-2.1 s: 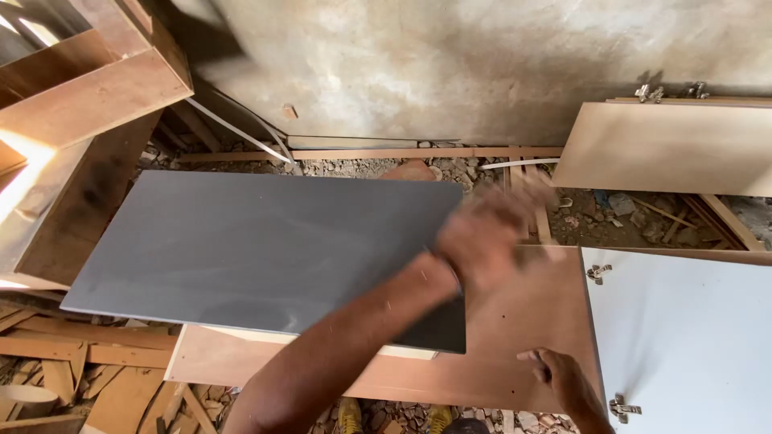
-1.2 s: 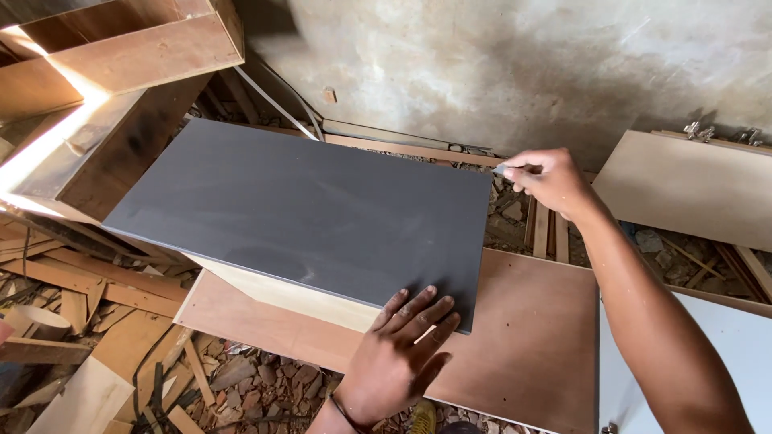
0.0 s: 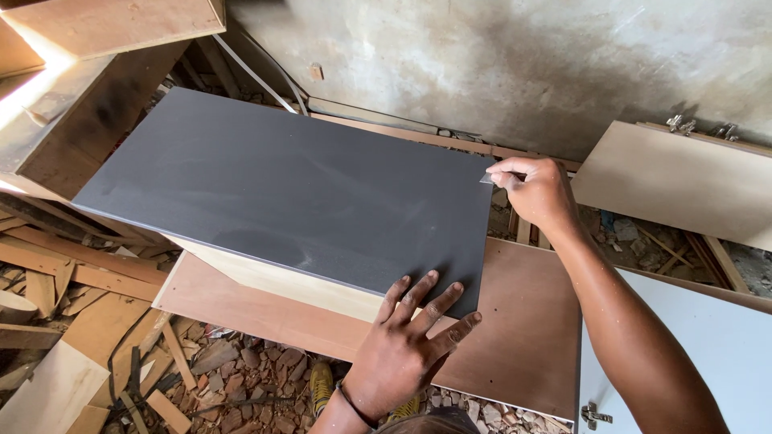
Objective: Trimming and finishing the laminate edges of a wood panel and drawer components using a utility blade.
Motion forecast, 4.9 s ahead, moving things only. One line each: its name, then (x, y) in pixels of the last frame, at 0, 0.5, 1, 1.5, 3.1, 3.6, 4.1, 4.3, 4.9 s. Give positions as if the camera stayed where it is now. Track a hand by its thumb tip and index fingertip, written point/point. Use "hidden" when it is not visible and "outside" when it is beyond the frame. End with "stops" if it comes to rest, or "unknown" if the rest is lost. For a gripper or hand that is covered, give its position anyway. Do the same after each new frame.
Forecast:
small utility blade: (489, 178) (476, 209) (475, 246) (474, 277) (468, 294) (464, 289) (467, 289) (461, 281) (433, 261)
left hand: (448, 349)/(476, 317) (445, 339)/(471, 306) (450, 306)/(451, 277) (448, 294)/(450, 273) (450, 290)/(451, 284) (444, 288)/(446, 279) (444, 286)/(448, 279) (435, 281)/(440, 273) (411, 313)/(414, 299)
right hand: (494, 173)/(490, 171) (488, 203)/(477, 199) (492, 242)/(480, 235) (490, 275)/(480, 266) unknown

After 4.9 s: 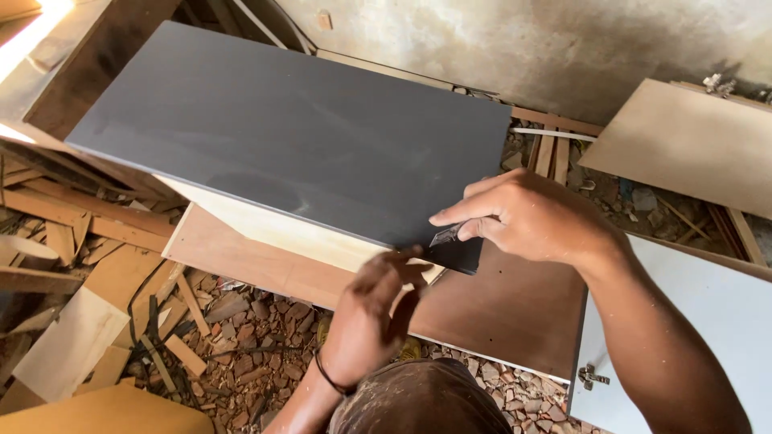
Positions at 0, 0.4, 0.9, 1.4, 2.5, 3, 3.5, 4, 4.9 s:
small utility blade: (445, 235) (418, 239) (408, 239) (412, 240) (447, 241) (420, 247) (462, 272) (467, 264) (534, 309)
left hand: (416, 284)/(420, 271) (429, 336)/(426, 331) (466, 404)/(472, 387) (427, 338)/(432, 328) (400, 352)/(408, 339) (406, 384)/(415, 365) (400, 263)/(402, 232) (408, 260)/(414, 227) (538, 353)/(515, 304)
right hand: (472, 223)/(441, 223) (433, 228)/(422, 229) (425, 226)/(418, 230) (429, 221)/(418, 230) (470, 216)/(454, 229) (440, 224)/(429, 238) (486, 247)/(467, 264) (478, 252)/(482, 263) (548, 318)/(532, 298)

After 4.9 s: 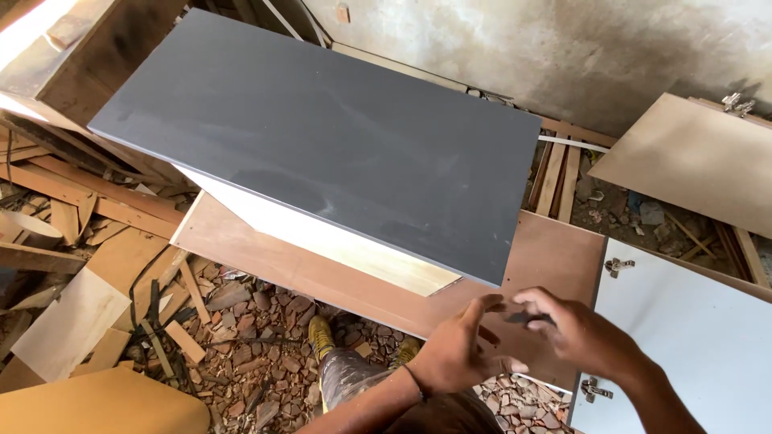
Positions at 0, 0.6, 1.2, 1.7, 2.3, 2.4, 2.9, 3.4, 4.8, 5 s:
small utility blade: (521, 318) (530, 279) (460, 278) (429, 260) (389, 239) (381, 238) (335, 233) (306, 228) (258, 210) (256, 207)
left hand: (522, 367)/(504, 314) (481, 342)/(480, 335) (451, 286)/(474, 298) (421, 269)/(444, 273) (383, 248)/(406, 252) (376, 247)/(399, 251) (329, 240)/(352, 249) (300, 237)/(324, 242) (260, 220)/(278, 226) (255, 216)/(272, 220)
right hand: (534, 329)/(520, 307) (553, 296)/(539, 282) (482, 273)/(461, 270) (448, 250)/(433, 252) (407, 229)/(394, 234) (398, 228)/(385, 232) (356, 219)/(343, 224) (328, 214)/(313, 222) (276, 201)/(271, 207) (276, 198)/(272, 204)

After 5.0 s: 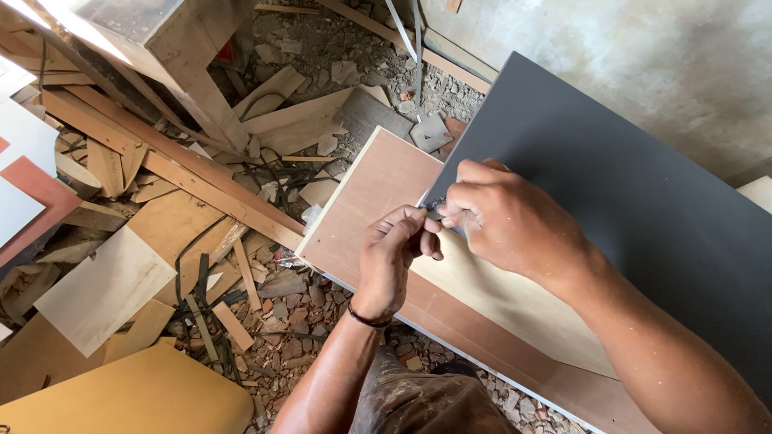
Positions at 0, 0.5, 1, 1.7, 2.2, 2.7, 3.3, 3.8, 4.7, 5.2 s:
small utility blade: (434, 215) (422, 190) (566, 230) outside outside outside outside (734, 230) (628, 166) (600, 139)
left hand: (413, 215)/(432, 228) (398, 170)/(416, 174) (397, 183)/(407, 188) (321, 155)/(308, 138) (526, 221)/(528, 187) (539, 220)/(543, 191) (533, 235)/(539, 210) (507, 225)/(512, 204) (482, 263)/(486, 244) (525, 290)/(531, 267)
right hand: (462, 214)/(458, 219) (442, 195)/(442, 192) (420, 183)/(425, 182) outside outside outside outside (771, 233)/(743, 221) (669, 161)/(639, 159) (644, 128)/(608, 130)

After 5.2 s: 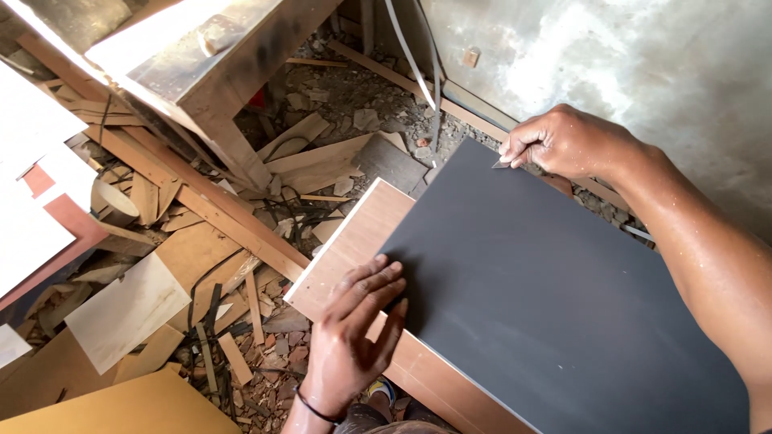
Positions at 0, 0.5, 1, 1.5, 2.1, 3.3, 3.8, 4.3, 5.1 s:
small utility blade: (501, 165) (474, 148) (476, 95) (493, 159) (476, 154) (373, 275) (347, 314) (425, 343) outside
left hand: (400, 302)/(402, 281) (410, 311)/(408, 288) (414, 312)/(415, 291) (406, 242)/(412, 228) (421, 220)/(430, 205) (344, 296)/(377, 279) (336, 301)/(365, 278) (350, 289)/(342, 248) (507, 262)/(494, 203)
right hand: (535, 153)/(507, 156) (511, 131)/(479, 140) (485, 93)/(486, 94) (486, 146)/(491, 140) (473, 152)/(475, 146) (387, 271)/(381, 268) (356, 311)/(355, 306) (433, 327)/(436, 341) outside

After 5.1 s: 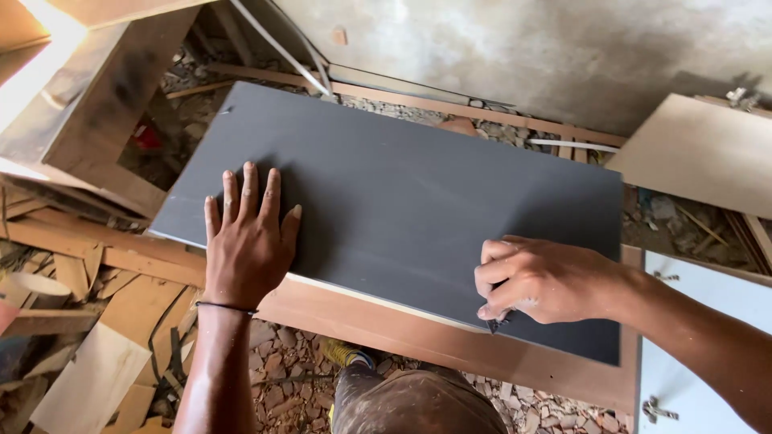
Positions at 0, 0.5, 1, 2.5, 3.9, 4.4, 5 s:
white drawer with dark gray front panel: (398, 217) (398, 217) (398, 217) (403, 325) (370, 285) (386, 290) (388, 297)
small utility blade: (493, 323) (670, 374) hidden hidden hidden hidden hidden
left hand: (296, 209)/(271, 169) (576, 302)/(574, 236) (508, 246)/(517, 204) (136, 233)/(156, 277) (149, 355)/(174, 359) (176, 366)/(181, 353) (227, 409)/(234, 393)
right hand: (494, 313)/(496, 319) (664, 366)/(666, 368) unknown

